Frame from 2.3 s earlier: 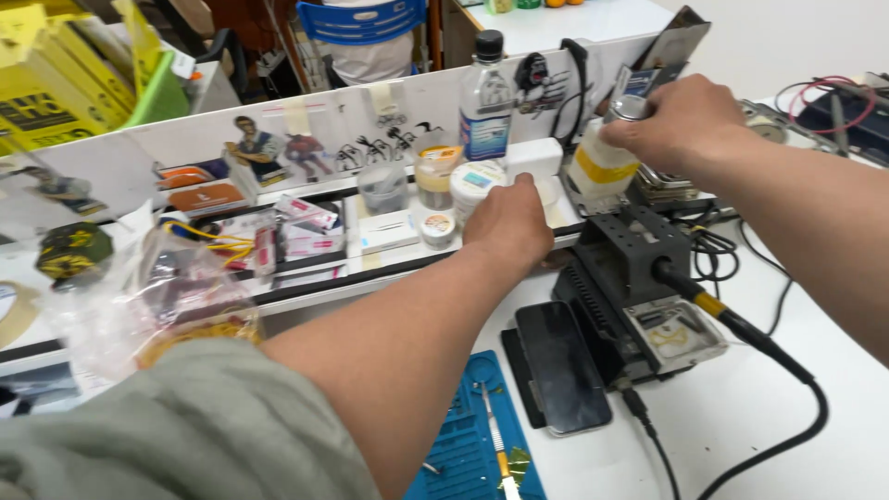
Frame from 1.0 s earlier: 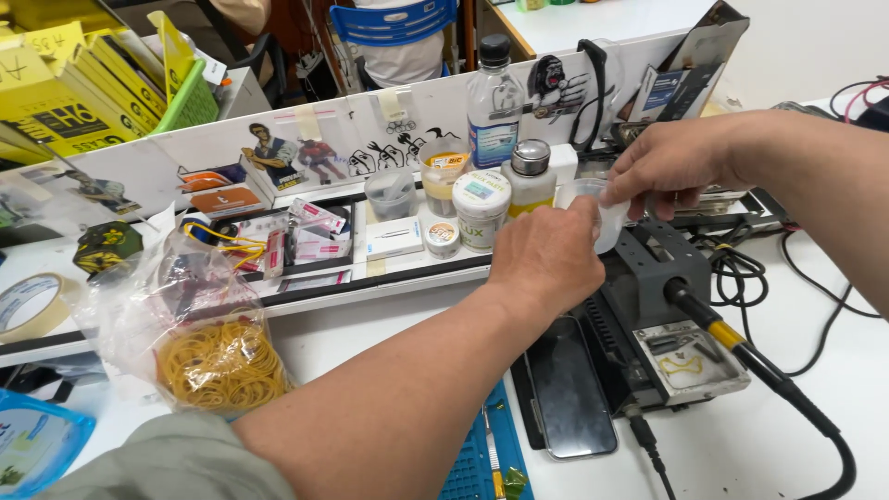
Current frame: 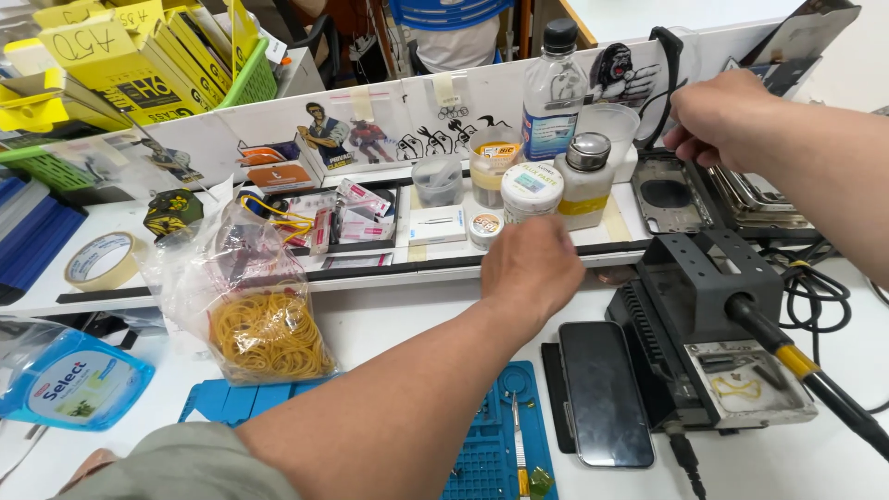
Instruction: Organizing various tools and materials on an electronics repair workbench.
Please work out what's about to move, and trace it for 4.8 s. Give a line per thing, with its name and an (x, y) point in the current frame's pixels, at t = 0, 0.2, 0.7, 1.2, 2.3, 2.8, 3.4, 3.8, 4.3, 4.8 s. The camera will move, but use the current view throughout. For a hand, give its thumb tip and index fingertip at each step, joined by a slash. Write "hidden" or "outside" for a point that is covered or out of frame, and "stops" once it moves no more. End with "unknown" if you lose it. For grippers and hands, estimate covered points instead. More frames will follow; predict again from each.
white dispenser bottle with yellow band and metal cap: (583, 182) (583, 182) (598, 179) (618, 184) (609, 197) stops
white flux paste jar: (532, 196) (533, 196) (549, 194) (562, 197) (548, 209) stops
blue solder wire spool: hidden (555, 278) (555, 278) (555, 278) (555, 278) (551, 278) (569, 277) (487, 338) (491, 335) (442, 251)
clear round spool of copper wick: hidden hidden hidden hidden hidden hidden hidden hidden (525, 330) (500, 300)
left hand: (564, 252)/(566, 246) (538, 231)/(490, 196) (556, 214)/(531, 186) (597, 215)/(518, 175) (488, 246)/(473, 216) (448, 329)/(462, 314) (442, 325)/(458, 312) (426, 336)/(432, 311) (495, 374)/(483, 312) (451, 270)/(427, 226)
right hand: (674, 110)/(670, 129) (667, 150)/(656, 153) (584, 203)/(626, 143) (607, 205)/(647, 148) (591, 271)/(574, 275) (542, 318)/(577, 260) (554, 302)/(587, 279) (488, 359)/(487, 308) (525, 360)/(523, 327) (479, 315)/(511, 277)

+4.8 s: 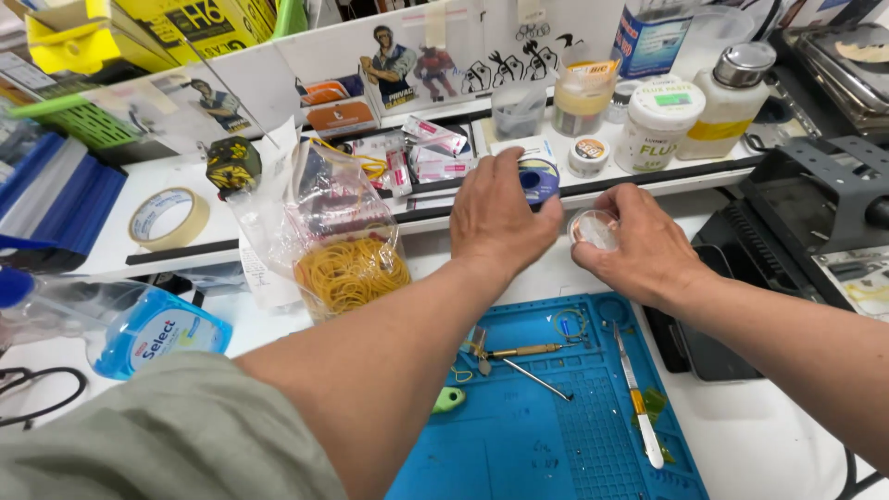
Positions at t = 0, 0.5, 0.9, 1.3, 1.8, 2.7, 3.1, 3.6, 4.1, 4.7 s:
blue solder wire spool: (536, 181) (527, 148) (528, 150) (524, 134) (529, 161) (514, 157) (527, 162) (545, 169) stops
clear round spool of copper wick: (594, 231) (595, 221) (595, 222) (589, 214) (592, 211) (560, 155) (541, 136) stops
small flat white box: (528, 149) (528, 149) (528, 149) (545, 136) (549, 165) hidden hidden hidden hidden hidden
left hand: (557, 198)/(523, 153) (526, 170)/(491, 123) (536, 187)/(507, 125) (527, 169)/(516, 109) (521, 187)/(528, 142) (509, 178)/(503, 126) (541, 171)/(518, 114) (547, 197)/(520, 116) (540, 196)/(516, 126) (522, 208)/(500, 149)
right hand: (580, 246)/(609, 204) (583, 239)/(598, 187) (581, 241)/(589, 200) (576, 235)/(595, 192) (577, 231)/(592, 185) (547, 183)/(565, 121) (535, 158)/(540, 111) (601, 191)/(593, 159) (588, 171)/(595, 143) (603, 197)/(609, 167)

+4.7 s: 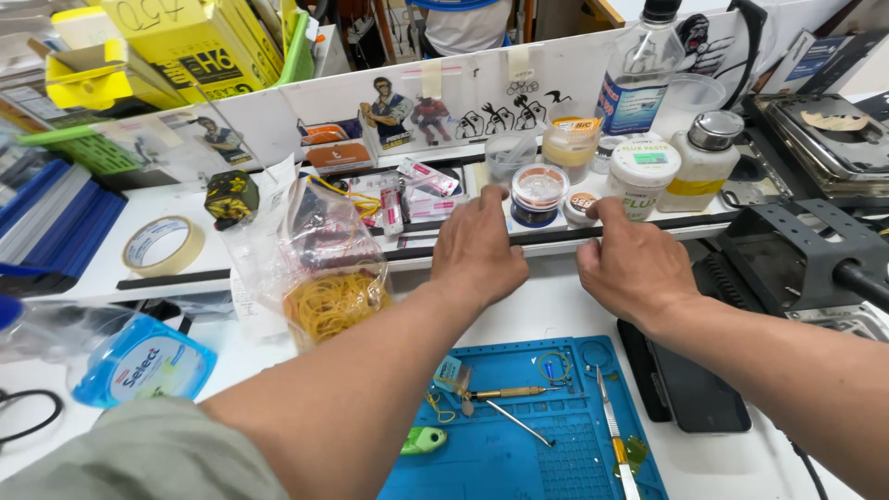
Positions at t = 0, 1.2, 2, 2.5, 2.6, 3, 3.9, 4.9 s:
green-handled brush: (418, 442) outside outside hidden hidden outside (566, 345) (694, 415)
left hand: (517, 251)/(497, 195) (279, 344)/(240, 310) outside/(408, 438) (601, 498)/(599, 433) (596, 481)/(588, 425) (483, 378)/(495, 313) (456, 372)/(477, 339) (485, 306)/(494, 276)
right hand: (594, 243)/(600, 215) (443, 451)/(431, 430) (488, 418)/(482, 411) (664, 484)/(630, 449) (652, 478)/(623, 440) (578, 445)/(564, 393) (563, 314)/(551, 279) (602, 342)/(596, 304)

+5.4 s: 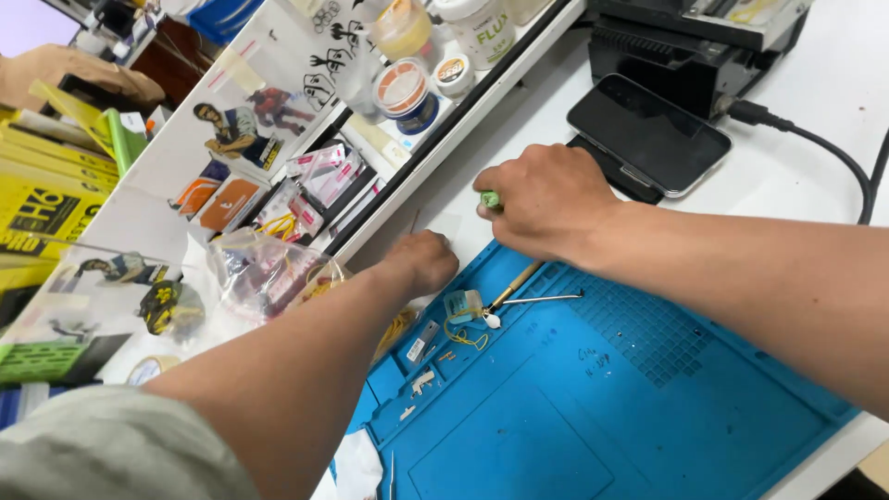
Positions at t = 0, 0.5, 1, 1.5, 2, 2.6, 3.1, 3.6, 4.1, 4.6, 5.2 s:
green-handled brush: (490, 200) (472, 213) (488, 169) (496, 207) (532, 136) (503, 156) (475, 180) (445, 210) (425, 233) (505, 128) (435, 226)
small clear bag with white handwritten label: hidden hidden hidden hidden (458, 187) (459, 212) (411, 222) (339, 215) (326, 231) (348, 220) (331, 215)
left hand: (446, 253)/(445, 256) (437, 265)/(432, 233) (440, 270)/(429, 234) (435, 249)/(433, 241) (488, 216)/(469, 204) (464, 224)/(449, 225) (427, 243)/(426, 249) (343, 216)/(346, 220) (321, 232)/(324, 229) (341, 222)/(344, 220) (325, 220)/(331, 217)
right hand: (490, 207)/(488, 192) (490, 214)/(482, 200) (502, 193)/(484, 179) (507, 215)/(491, 202) (553, 159)/(521, 142) (501, 178)/(492, 165) (470, 193)/(476, 184) (432, 216)/(442, 212) (412, 231)/(423, 225) (511, 141)/(507, 124) (426, 239)/(433, 231)

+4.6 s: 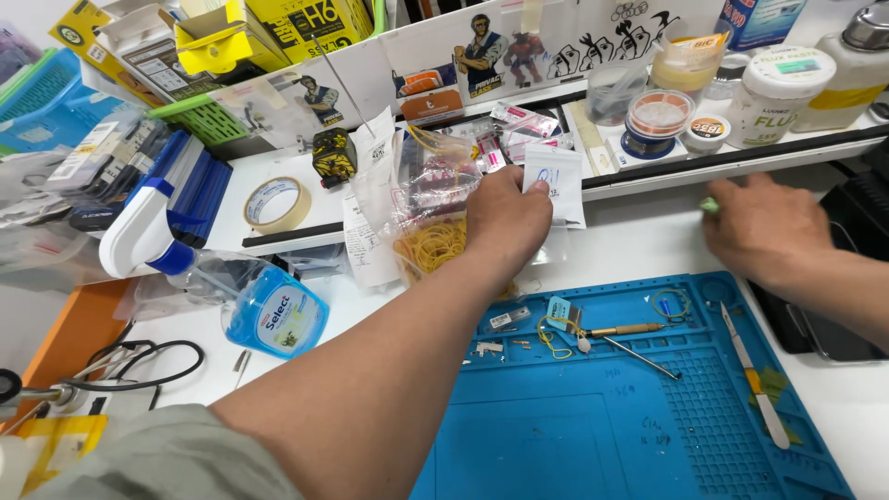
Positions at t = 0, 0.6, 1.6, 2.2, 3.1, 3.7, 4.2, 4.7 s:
green-handled brush: (711, 206) (609, 243) (669, 233) (686, 227) (741, 184) (695, 224) (654, 213) (651, 199)
small clear bag with white handwritten label: (551, 187) (542, 174) (603, 136) (604, 17) (611, 67) stops
clear bag of yellow rubber bands: (438, 215) (438, 215) (438, 215) (438, 215) (438, 215) (438, 215) (438, 215) (446, 231)
left hand: (541, 184)/(535, 183) (530, 174)/(527, 173) (579, 135)/(567, 139) (581, 45)/(576, 36) (579, 86)/(559, 96) (588, 130)/(582, 140) (395, 180)/(362, 170) (415, 195)/(399, 211)
right hand: (709, 220)/(713, 204) (597, 248)/(601, 245) (676, 212)/(673, 216) (696, 203)/(687, 213) (731, 178)/(732, 179) (692, 230)/(690, 223) (639, 218)/(643, 212) (623, 204)/(629, 198)

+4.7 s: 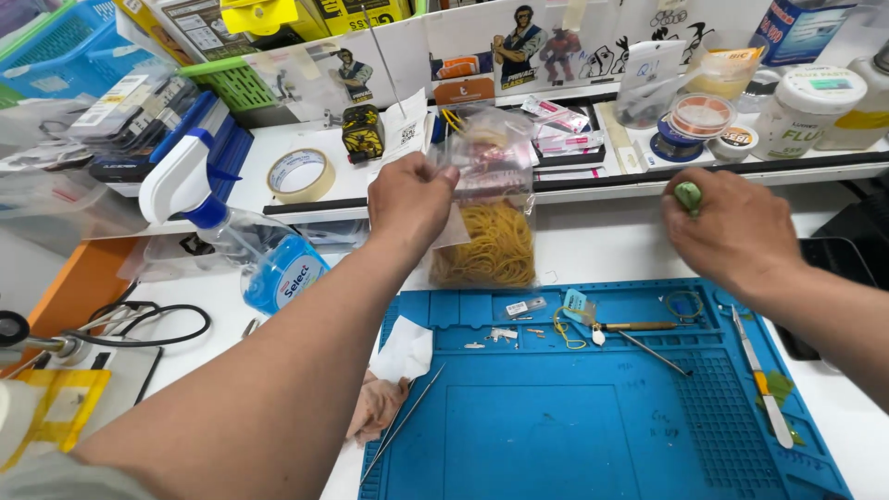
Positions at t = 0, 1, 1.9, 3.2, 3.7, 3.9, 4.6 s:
green-handled brush: (686, 196) (566, 234) (448, 282) (701, 208) (484, 229) (492, 219) (564, 251)
clear bag of yellow rubber bands: (482, 211) (388, 151) (397, 165) (429, 162) (415, 163) (397, 162) (474, 153)
left hand: (455, 173)/(437, 189) (307, 40)/(304, 66) (346, 50)/(339, 74) (372, 48)/(368, 78) (358, 53)/(351, 81) (343, 45)/(336, 65) (429, 36)/(417, 75)
right hand: (659, 198)/(663, 194) (562, 244)/(560, 233) (460, 293)/(452, 282) (722, 168)/(713, 178) (483, 203)/(484, 196) (513, 179)/(511, 178) (559, 261)/(565, 248)

